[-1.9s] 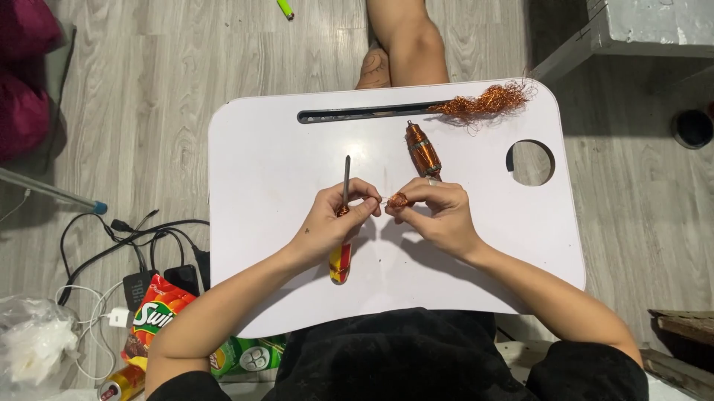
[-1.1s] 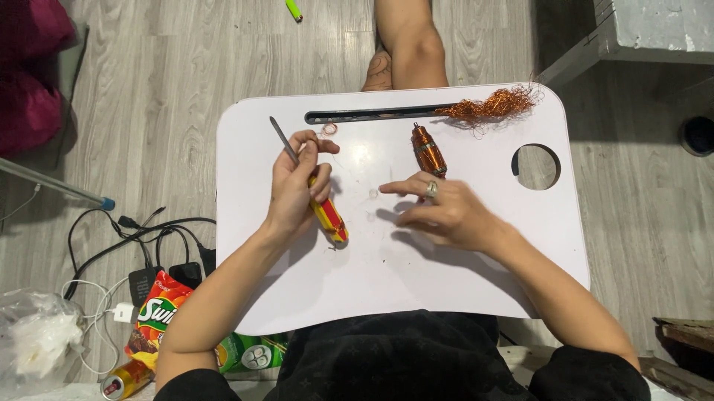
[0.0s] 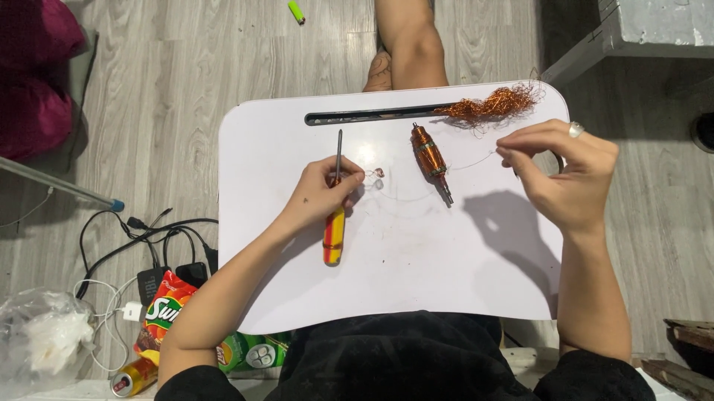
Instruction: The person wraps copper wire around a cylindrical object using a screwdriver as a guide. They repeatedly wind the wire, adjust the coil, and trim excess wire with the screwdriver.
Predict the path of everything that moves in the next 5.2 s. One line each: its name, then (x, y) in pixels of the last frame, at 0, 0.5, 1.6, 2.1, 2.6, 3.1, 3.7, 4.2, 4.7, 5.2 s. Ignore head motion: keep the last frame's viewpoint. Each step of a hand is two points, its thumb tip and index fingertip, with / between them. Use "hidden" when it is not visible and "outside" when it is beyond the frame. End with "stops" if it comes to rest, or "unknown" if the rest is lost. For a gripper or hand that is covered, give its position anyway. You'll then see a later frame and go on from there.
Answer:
screwdriver with yellow and red handle: (336, 198) (343, 213) (351, 217) stops
small coil of thin copper wire: (377, 174) (389, 190) (398, 223) (396, 216) (395, 219) (394, 217) (395, 232) (394, 230) (388, 226) (386, 228)
left hand: (363, 175)/(359, 182) (373, 194)/(362, 191) (400, 240)/(404, 205) (396, 225)/(396, 204) (395, 225)/(395, 205) (395, 221)/(390, 191) (397, 250)/(405, 201) (397, 239)/(391, 207) (393, 216)/(401, 200) (396, 217)/(406, 209)
right hand: (498, 142)/(502, 145) (522, 130)/(526, 134) (426, 194)/(425, 190) (424, 194)/(423, 192) (400, 211)/(403, 218) (402, 211)/(403, 215) (395, 220)/(394, 222) (402, 209)/(403, 211) (401, 207)/(401, 208) (404, 199)/(404, 198)

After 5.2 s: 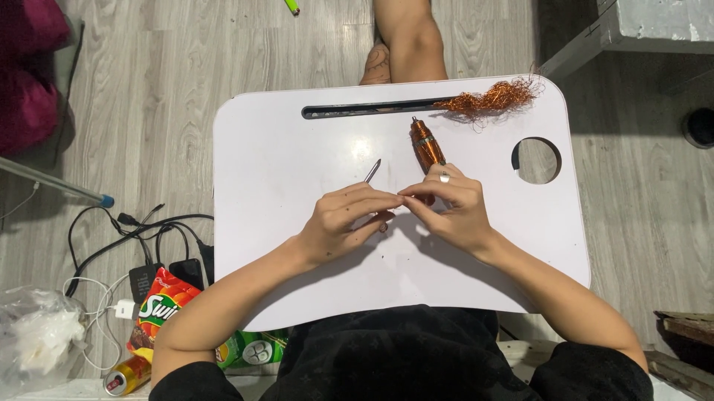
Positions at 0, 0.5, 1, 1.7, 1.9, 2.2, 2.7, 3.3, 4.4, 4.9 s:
small coil of thin copper wire: (384, 225) (386, 210) (387, 222) (380, 229) (386, 225) (379, 236) (370, 232) (374, 231) (382, 225) (384, 227)
left hand: (394, 213)/(404, 205) (396, 214)/(395, 198) (386, 207)/(392, 203) (374, 199)/(389, 207) (375, 198)/(391, 202) (382, 215)/(399, 226) (379, 198)/(383, 177) (372, 199)/(382, 199) (367, 196)/(377, 191) (369, 203)/(380, 207)
right hand: (401, 195)/(401, 195) (395, 202)/(395, 203) (400, 199)/(399, 202) (397, 205)/(397, 206) (397, 202)/(398, 206) (397, 205)/(396, 206) (403, 195)/(403, 197) (435, 168)/(434, 173) (483, 135)/(479, 142) (509, 120)/(499, 124)

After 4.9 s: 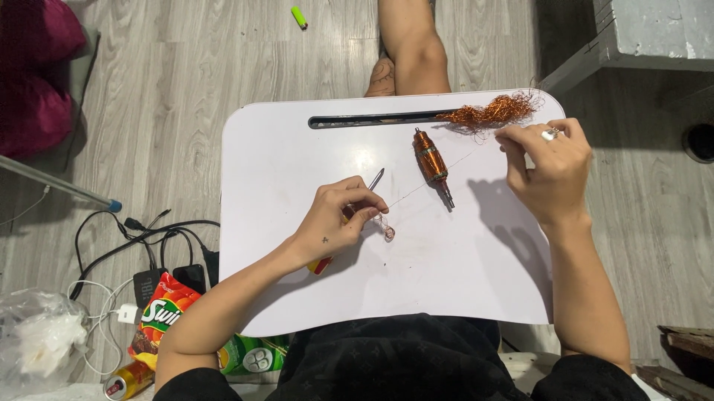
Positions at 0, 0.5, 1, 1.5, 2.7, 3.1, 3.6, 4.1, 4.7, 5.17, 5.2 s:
small coil of thin copper wire: (388, 233) (386, 235) (396, 213) (394, 220) (381, 224) (380, 226) (382, 237) stops
left hand: (374, 209)/(385, 213) (372, 207)/(385, 212) (380, 215)/(399, 211) (408, 242)/(403, 215) (393, 223)/(394, 221) (395, 225)/(397, 224) (388, 222)/(390, 221) (384, 220)/(389, 219) (394, 224)/(393, 208) (389, 217)/(390, 215) (390, 217)/(390, 216)
right hand: (511, 131)/(502, 135) (522, 141)/(503, 134) (496, 144)/(484, 146) (410, 218)/(405, 217) (408, 217)/(405, 218) (409, 215)/(403, 226) (399, 221)/(405, 234) (411, 210)/(413, 218) (415, 206)/(412, 213) stops

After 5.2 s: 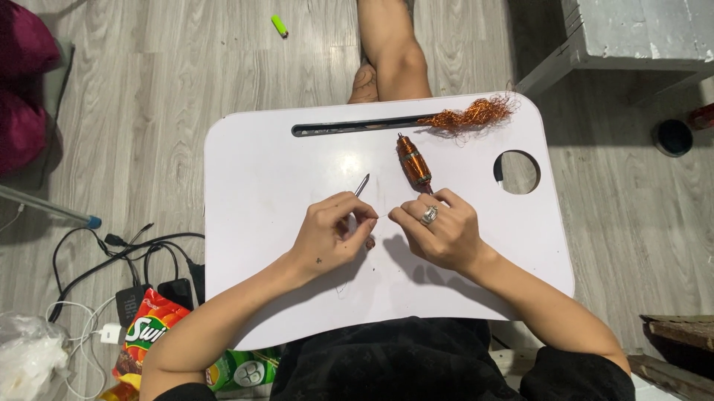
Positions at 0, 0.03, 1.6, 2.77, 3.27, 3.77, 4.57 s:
small coil of thin copper wire: (369, 242) (370, 240) (374, 243) (369, 242) (368, 243) (372, 242) (385, 232)
left hand: (374, 222)/(375, 220) (374, 222)/(375, 221) (375, 217)/(375, 224) (374, 220)/(375, 226) (373, 218)/(378, 218) (381, 225)/(381, 224) (384, 235)/(382, 223)
right hand: (399, 209)/(394, 215) (398, 209)/(394, 215) (464, 381)/outside (494, 359)/(489, 358) (411, 286)/(429, 276) (388, 224)/(386, 224) (517, 138)/(517, 149)

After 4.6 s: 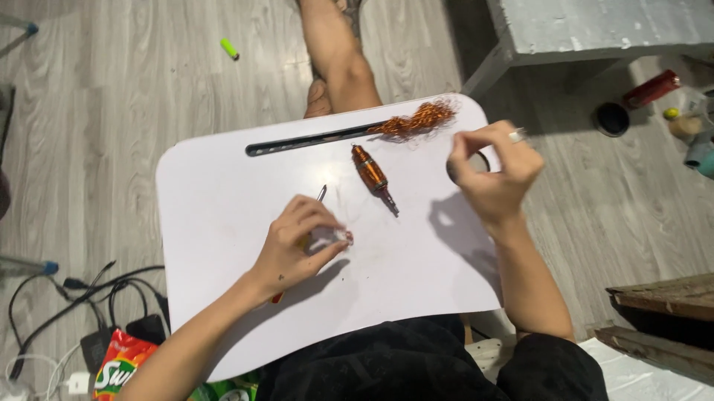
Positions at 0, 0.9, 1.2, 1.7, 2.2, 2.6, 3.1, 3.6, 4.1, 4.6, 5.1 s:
small coil of thin copper wire: (347, 237) (353, 218) (351, 225) (341, 224) (336, 221) (336, 216) (338, 222) (351, 220) (349, 219) (352, 215) (348, 222)
left hand: (348, 240)/(344, 229) (342, 241)/(354, 209) (341, 225)/(346, 221) (331, 219)/(334, 214) (329, 220)/(335, 210) (329, 216)/(329, 214) (334, 222)/(334, 215) (342, 229)/(340, 218) (339, 224)/(337, 212) (343, 228)/(339, 210) (342, 225)/(340, 217)
right hand: (458, 134)/(459, 144) (513, 122)/(509, 124) (454, 163)/(456, 167) (433, 182)/(422, 178) (342, 240)/(328, 236) (347, 229)/(340, 231) (354, 212)/(349, 210) (357, 208)/(352, 208) (355, 211)/(353, 211) (358, 207)/(360, 207) (353, 214)/(354, 214)

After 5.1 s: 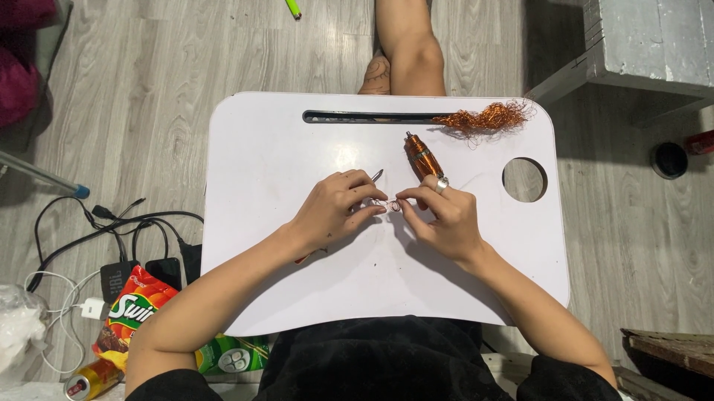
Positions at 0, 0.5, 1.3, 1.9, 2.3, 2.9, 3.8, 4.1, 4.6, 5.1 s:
small coil of thin copper wire: (393, 205) (387, 206) (387, 218) stops
right hand: (401, 198)/(401, 198) (397, 200)/(397, 200) (393, 204)/(396, 203) (390, 210)/(394, 209) (385, 209)/(393, 208) (391, 212)/(392, 207) stops

